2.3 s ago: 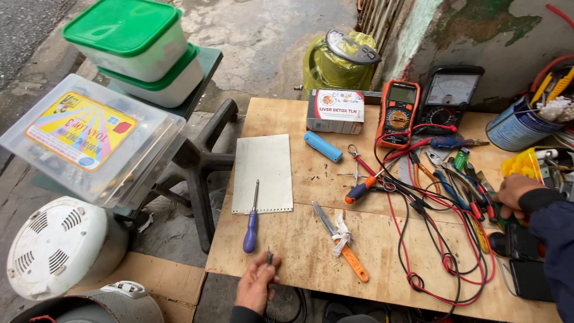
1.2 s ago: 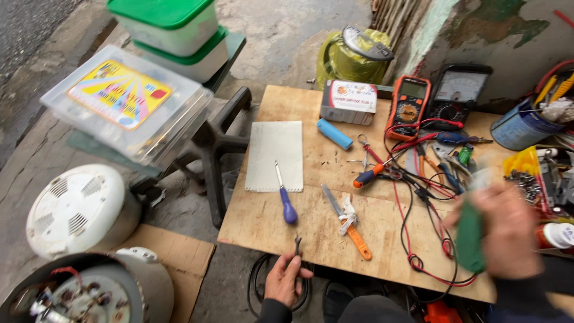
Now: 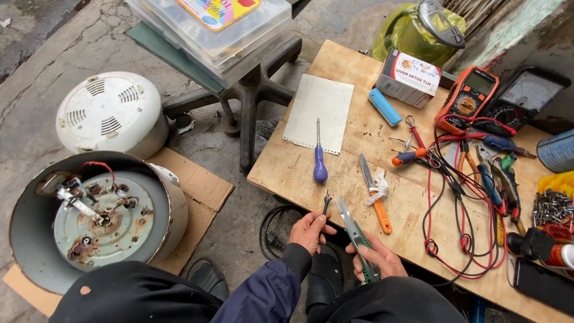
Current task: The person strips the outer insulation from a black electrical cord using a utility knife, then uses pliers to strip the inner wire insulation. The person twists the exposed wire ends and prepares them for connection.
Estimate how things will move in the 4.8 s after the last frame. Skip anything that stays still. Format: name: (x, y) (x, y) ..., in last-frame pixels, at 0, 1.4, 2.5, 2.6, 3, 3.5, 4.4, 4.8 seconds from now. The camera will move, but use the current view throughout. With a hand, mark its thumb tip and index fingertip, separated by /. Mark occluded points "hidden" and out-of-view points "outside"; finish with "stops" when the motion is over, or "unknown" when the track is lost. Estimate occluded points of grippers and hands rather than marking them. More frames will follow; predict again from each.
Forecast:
black electrical cord: (326, 206) (328, 212) (336, 221) (337, 222) (344, 225) stops
green utility knife: (360, 241) (343, 245) (359, 228) (365, 232) (378, 222) (377, 221) (365, 235) (369, 235)
left hand: (323, 216)/(329, 216) (320, 226)/(324, 224) (331, 230)/(335, 224) (331, 228)/(336, 223) (337, 234)/(344, 226) (338, 236)/(344, 228) (337, 236)/(341, 231) (341, 230)/(345, 225)
right hand: (361, 248)/(354, 229) (343, 258)/(344, 231) (344, 226)/(348, 224) (348, 229)/(352, 228) (359, 223)/(358, 224) (358, 222)/(356, 224) (347, 231)/(347, 225) (350, 226)/(353, 227)

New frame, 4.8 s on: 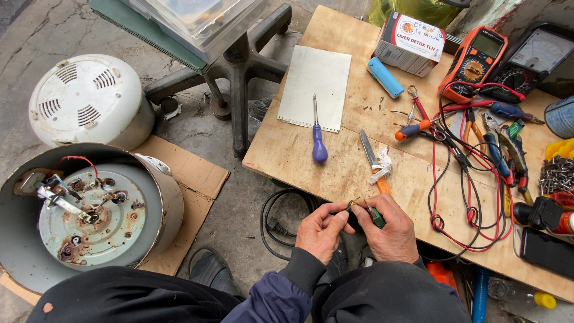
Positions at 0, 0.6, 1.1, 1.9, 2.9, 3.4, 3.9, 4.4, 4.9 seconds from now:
black electrical cord: (349, 207) (342, 206) (334, 193) (332, 193) (334, 192) (335, 191) (330, 197) stops
green utility knife: (376, 216) (372, 198) (348, 216) (335, 212) (336, 207) (338, 206) (337, 219) stops
left hand: (345, 212)/(349, 207) (341, 217)/(349, 219) (331, 203)/(335, 211) (326, 205)/(329, 222) (329, 203)/(330, 218) (329, 202)/(331, 217) (323, 208)/(326, 208) (325, 209)/(331, 211) (325, 210)/(330, 215)
right hand: (355, 208)/(358, 209) (353, 194)/(352, 191) (345, 221)/(345, 199) (337, 219)/(338, 195) (336, 216)/(341, 193) (336, 214)/(340, 192) (333, 226)/(336, 199) stops

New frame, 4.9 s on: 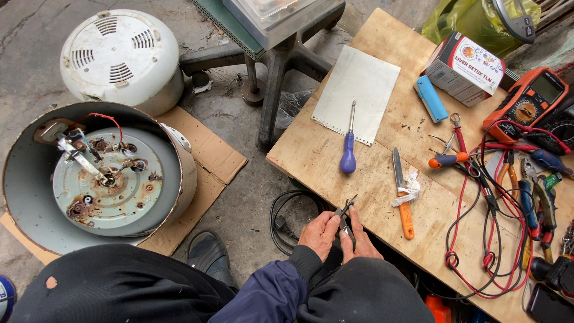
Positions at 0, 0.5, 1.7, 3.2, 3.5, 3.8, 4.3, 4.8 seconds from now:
left hand: (337, 218)/(341, 224) (338, 222)/(345, 216) (338, 220)/(343, 211) (336, 219)/(345, 211) (336, 217)/(342, 210) (335, 218)/(339, 210) (339, 220)/(342, 210) (342, 220)/(344, 211)

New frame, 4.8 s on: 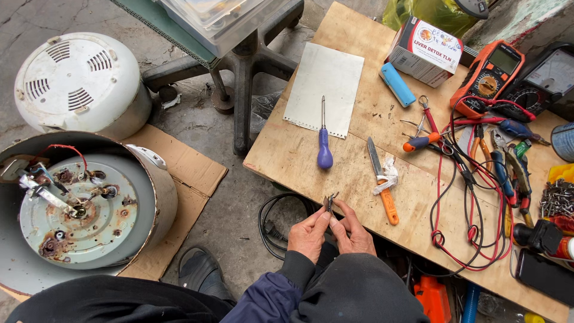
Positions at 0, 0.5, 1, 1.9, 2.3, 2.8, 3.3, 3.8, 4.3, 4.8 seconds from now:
black electrical cord: (329, 204) (330, 204) (330, 205) (336, 206) (331, 206) (333, 207) (338, 209) (336, 210) (318, 200) (335, 210)
green utility knife: (331, 214) (333, 212) (333, 210) (346, 248) (337, 226) (337, 224) (341, 226) (350, 252) (370, 196) (378, 193)
left hand: (327, 215)/(329, 206) (326, 216)/(327, 206) (325, 214)/(329, 204) (327, 212)/(335, 204) (327, 209)/(332, 207) (330, 211)/(334, 207) (333, 217)/(337, 209) (331, 213)/(338, 224) (315, 206)/(320, 201) (332, 217)/(335, 210)
right hand: (332, 220)/(333, 201) (333, 218)/(334, 201) (333, 217)/(334, 202) (345, 223)/(340, 203) (336, 228)/(339, 199) (337, 228)/(340, 201) (341, 226)/(342, 205) (346, 225)/(339, 206) (369, 199)/(370, 184) (340, 206)/(340, 203)

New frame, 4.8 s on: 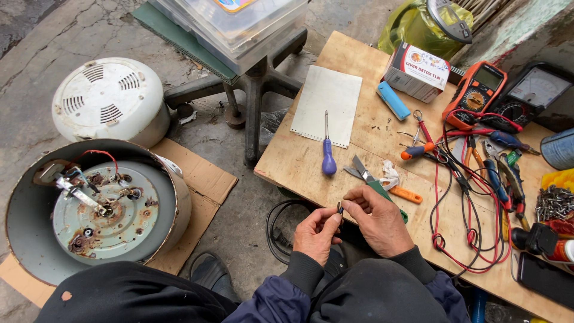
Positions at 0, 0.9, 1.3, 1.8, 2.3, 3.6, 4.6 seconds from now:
black electrical cord: (340, 210) (346, 215) (342, 219) (339, 209) (338, 192) (335, 210) (327, 202)
left hand: (337, 217)/(340, 212) (341, 220)/(344, 210) (337, 226)/(337, 232) (334, 210)/(337, 205) (331, 201)/(329, 193) (336, 206)/(334, 203) (325, 192)/(323, 196)
right hand: (344, 205)/(344, 203) (360, 217)/(365, 219) (345, 224)/(355, 229) (347, 208)/(343, 203) (352, 191)/(349, 192) (337, 219)/(339, 208) (333, 210)/(334, 204)

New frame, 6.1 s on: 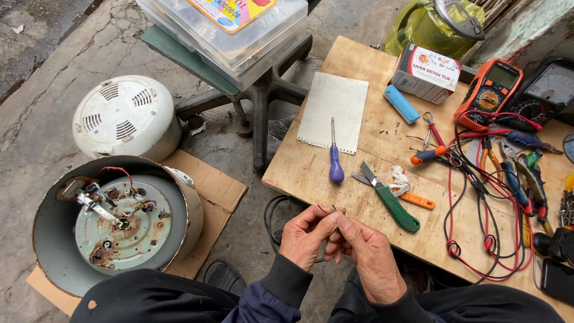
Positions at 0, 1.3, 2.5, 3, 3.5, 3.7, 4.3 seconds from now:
black electrical cord: (335, 221) (338, 219) (357, 217) (356, 215) (345, 216) (341, 216) (358, 215)
left hand: (335, 217)/(335, 225) (332, 210)/(335, 214) (347, 226)/(355, 210) (345, 225)/(352, 214) (336, 223)/(340, 216) (333, 223)/(340, 218) (352, 223)/(357, 209)
right hand: (341, 221)/(329, 242) (332, 235)/(332, 257) (390, 221)/(390, 240) (376, 215)/(378, 190) (347, 224)/(351, 238) (342, 223)/(350, 238) (363, 223)/(362, 232)

